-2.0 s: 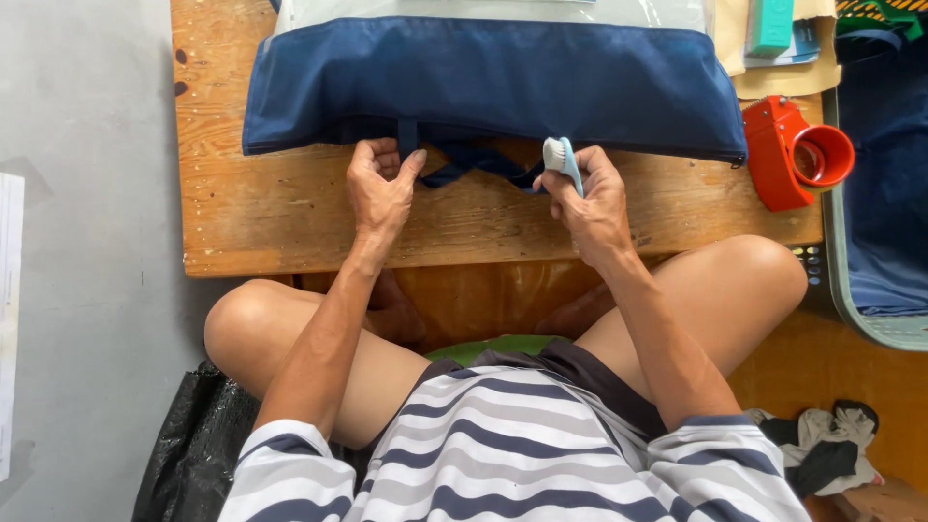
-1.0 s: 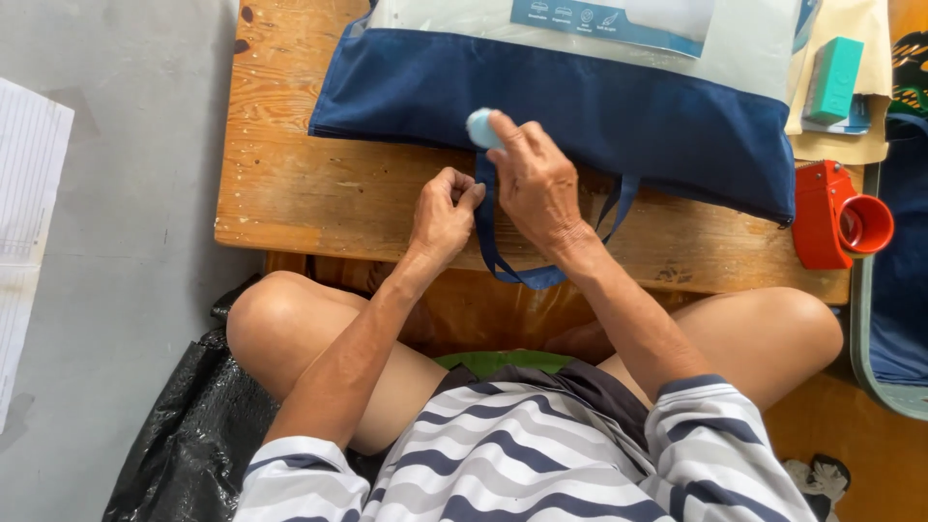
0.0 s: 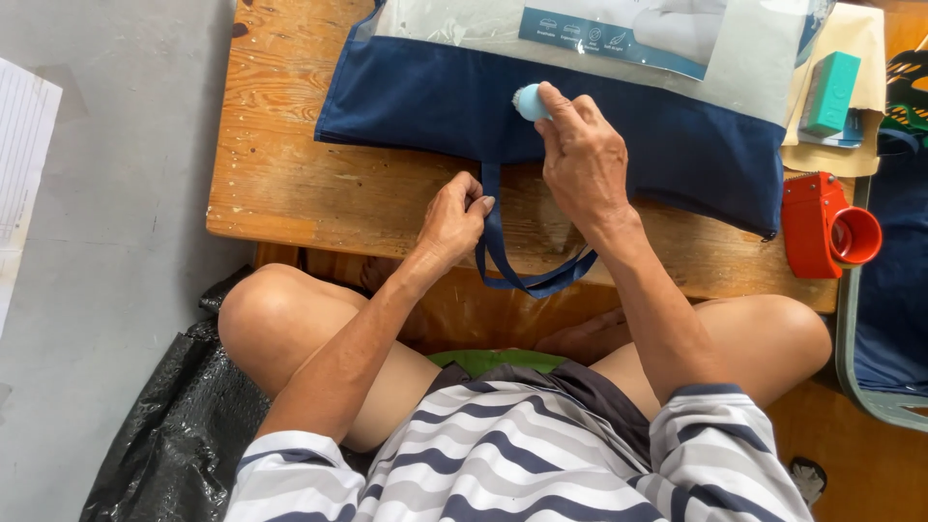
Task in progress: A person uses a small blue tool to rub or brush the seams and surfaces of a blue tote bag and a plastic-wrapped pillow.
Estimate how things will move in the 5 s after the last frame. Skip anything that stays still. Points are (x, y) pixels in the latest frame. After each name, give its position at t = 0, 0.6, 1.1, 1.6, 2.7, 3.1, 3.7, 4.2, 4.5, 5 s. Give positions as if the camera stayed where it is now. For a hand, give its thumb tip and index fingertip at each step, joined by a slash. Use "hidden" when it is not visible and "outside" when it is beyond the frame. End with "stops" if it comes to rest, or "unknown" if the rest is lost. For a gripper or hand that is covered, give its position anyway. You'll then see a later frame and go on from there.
small light blue brush: (534, 104) (539, 100) (523, 126) (656, 223) (634, 142) (616, 174) (629, 197) (600, 228) (604, 196) (613, 186)
navy and clear tote bag with pillow: (563, 87) (570, 85) (573, 86) (583, 95) (571, 109) (571, 111) (564, 120) stops
left hand: (488, 201)/(486, 205) (485, 118)/(504, 140) (486, 126)/(499, 142) (594, 165)/(583, 175) (617, 235)/(608, 256) (604, 234)/(603, 248) (598, 242)/(597, 258) (601, 246)/(599, 259) (601, 239)/(597, 252) (616, 170)/(616, 166)
right hand: (545, 122)/(541, 92) (548, 112)/(553, 104) (526, 140)/(526, 123) (666, 237)/(666, 225) (631, 158)/(638, 141) (622, 186)/(625, 168) (639, 208)/(633, 202) (606, 236)/(602, 228) (610, 210)/(607, 200) (619, 194)/(617, 188)

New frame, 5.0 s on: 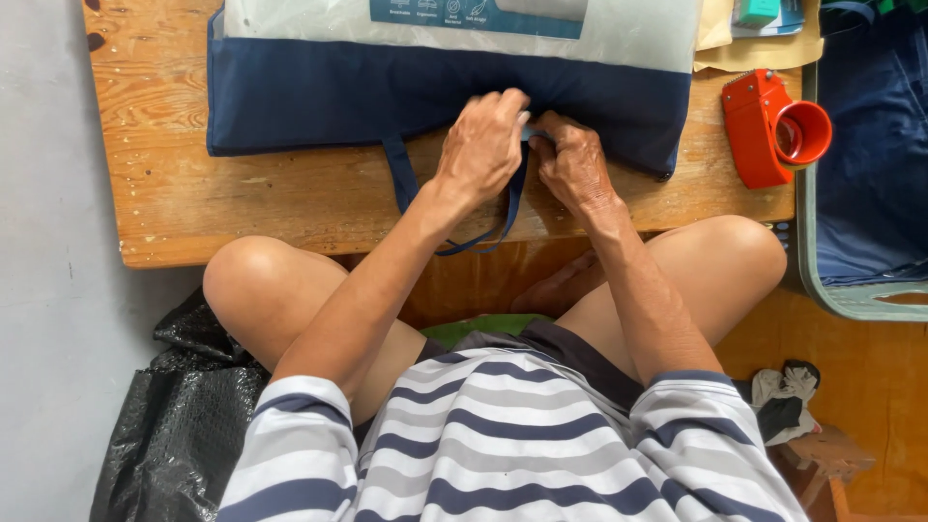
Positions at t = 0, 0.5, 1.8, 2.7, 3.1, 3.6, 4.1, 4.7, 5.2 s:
small light blue brush: (529, 133) (515, 218) (469, 136) (401, 171) (402, 143) (407, 200) (390, 125) (412, 195) (410, 190)
left hand: (521, 117)/(522, 112) (512, 153)/(544, 119) (482, 196)/(474, 184) (414, 195)/(379, 142) (421, 202)/(388, 127) (432, 230)/(389, 122) (441, 231)/(391, 155) (432, 227)/(403, 154) (406, 152)/(408, 136)
right hand: (538, 140)/(534, 134) (528, 222)/(515, 215) (476, 146)/(470, 123) (412, 176)/(401, 166) (414, 152)/(408, 148) (420, 207)/(410, 203) (407, 132)/(395, 121) (425, 200)/(414, 191) (432, 190)/(421, 184)

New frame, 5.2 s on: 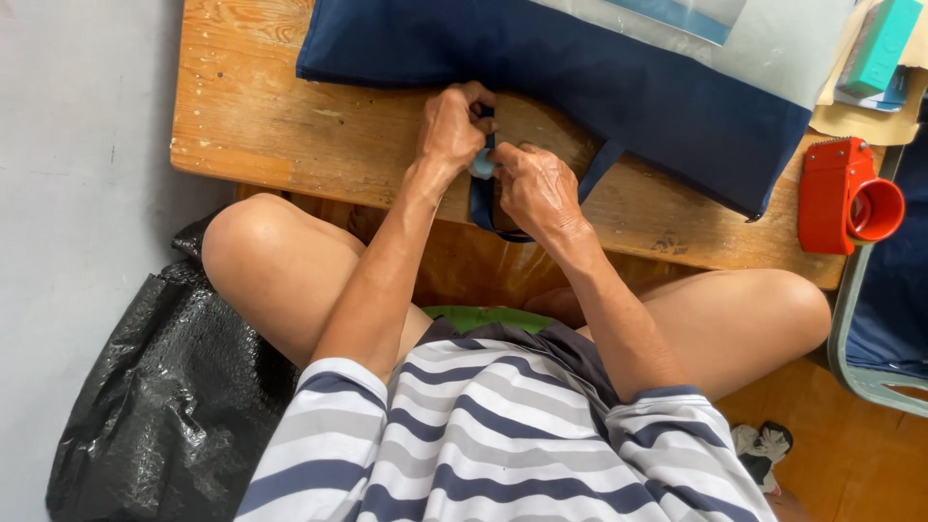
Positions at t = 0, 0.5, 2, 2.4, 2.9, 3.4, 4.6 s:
small light blue brush: (484, 164) (497, 206) (554, 207) (540, 183) (558, 203) (633, 204) (555, 181)
left hand: (486, 124)/(493, 109) (499, 126)/(490, 88) (509, 126)/(489, 78) (506, 126)/(488, 79) (532, 182)/(534, 171) (479, 180)/(482, 173) (445, 195)/(448, 190)
right hand: (507, 169)/(496, 161) (499, 234)/(513, 197) (578, 209)/(572, 218) (567, 197)/(554, 199) (567, 213)/(563, 208) (636, 225)/(651, 205) (563, 192)/(562, 192)

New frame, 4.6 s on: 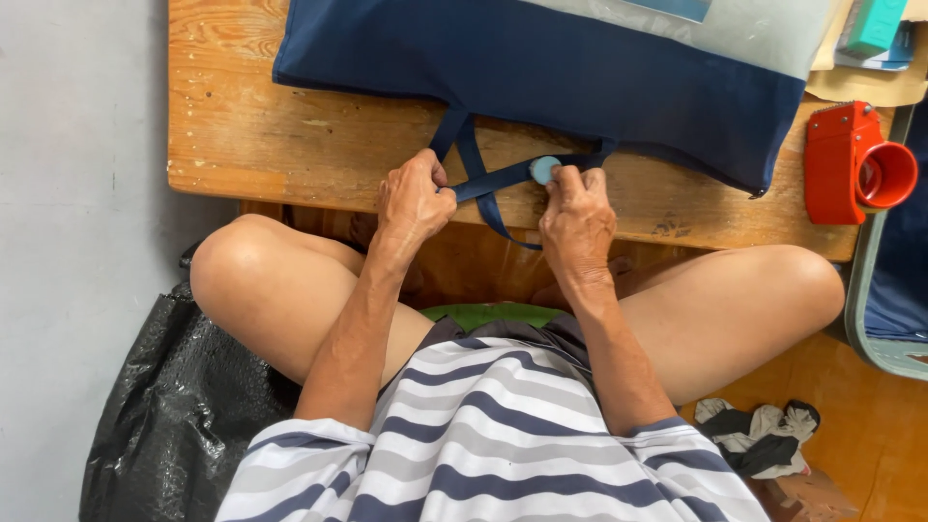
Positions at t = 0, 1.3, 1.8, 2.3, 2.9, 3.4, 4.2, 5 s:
small light blue brush: (547, 171) (581, 149) (603, 131) (526, 202) (671, 109) (710, 85) (632, 33) (649, 71)
navy and clear tote bag with pillow: (548, 65) (537, 48) (535, 47) (536, 48) (553, 32) outside outside outside
left hand: (438, 194)/(440, 189) (488, 208)/(485, 220) (489, 208)/(485, 215) (491, 211)/(484, 220) (507, 177)/(510, 161) outside outside outside
right hand: (556, 182)/(554, 181) (587, 165)/(586, 157) (606, 151)/(602, 139) (543, 202)/(536, 202) (679, 119)/(682, 99) (716, 102)/(729, 78) (641, 46)/(637, 37) (656, 93)/(661, 65)

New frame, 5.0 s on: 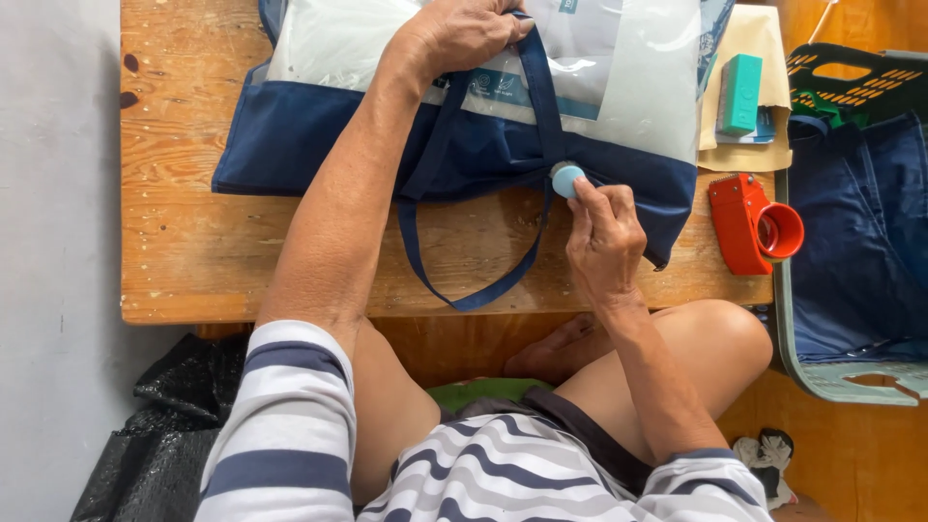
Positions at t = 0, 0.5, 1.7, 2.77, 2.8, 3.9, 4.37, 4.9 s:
small light blue brush: (568, 181) (538, 89) (627, 76) (524, 127) (531, 113) (491, 70) (456, 106) (434, 157)
navy and clear tote bag with pillow: (478, 104) (483, 74) (513, 77) (543, 87) (540, 89) (500, 53) (492, 72) (490, 81)
left hand: (506, 27)/(519, 22) (523, 37)/(517, 59) (574, 93)/(608, 61) outside/(637, 44) outside/(634, 44) outside outside outside/(583, 1)
right hand: (579, 196)/(577, 178) (551, 106)/(550, 91) (633, 96)/(647, 71) (555, 126)/(555, 103) (549, 129)/(549, 106) (511, 87)/(499, 60) (488, 110)/(474, 86) (449, 164)/(425, 142)

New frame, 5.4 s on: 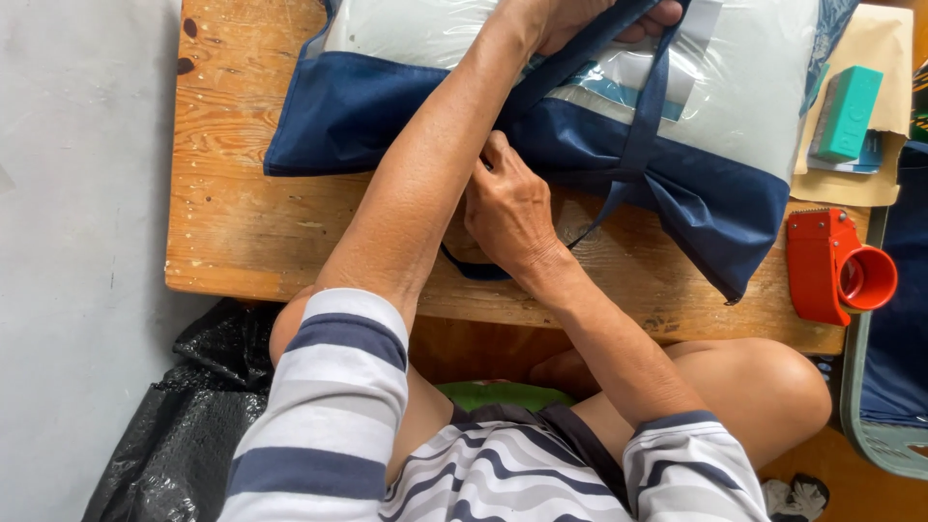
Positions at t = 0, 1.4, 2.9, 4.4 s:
small light blue brush: hidden (560, 330) (630, 214) (572, 280)
navy and clear tote bag with pillow: (558, 93) (570, 95) (603, 150) (583, 173)
left hand: outside/(681, 11) (681, 20)/(655, 42) (543, 267)/(514, 263) (477, 291)/(469, 294)
right hand: (476, 168)/(460, 163) (591, 321)/(554, 315) (595, 224)/(612, 218) (580, 293)/(583, 278)

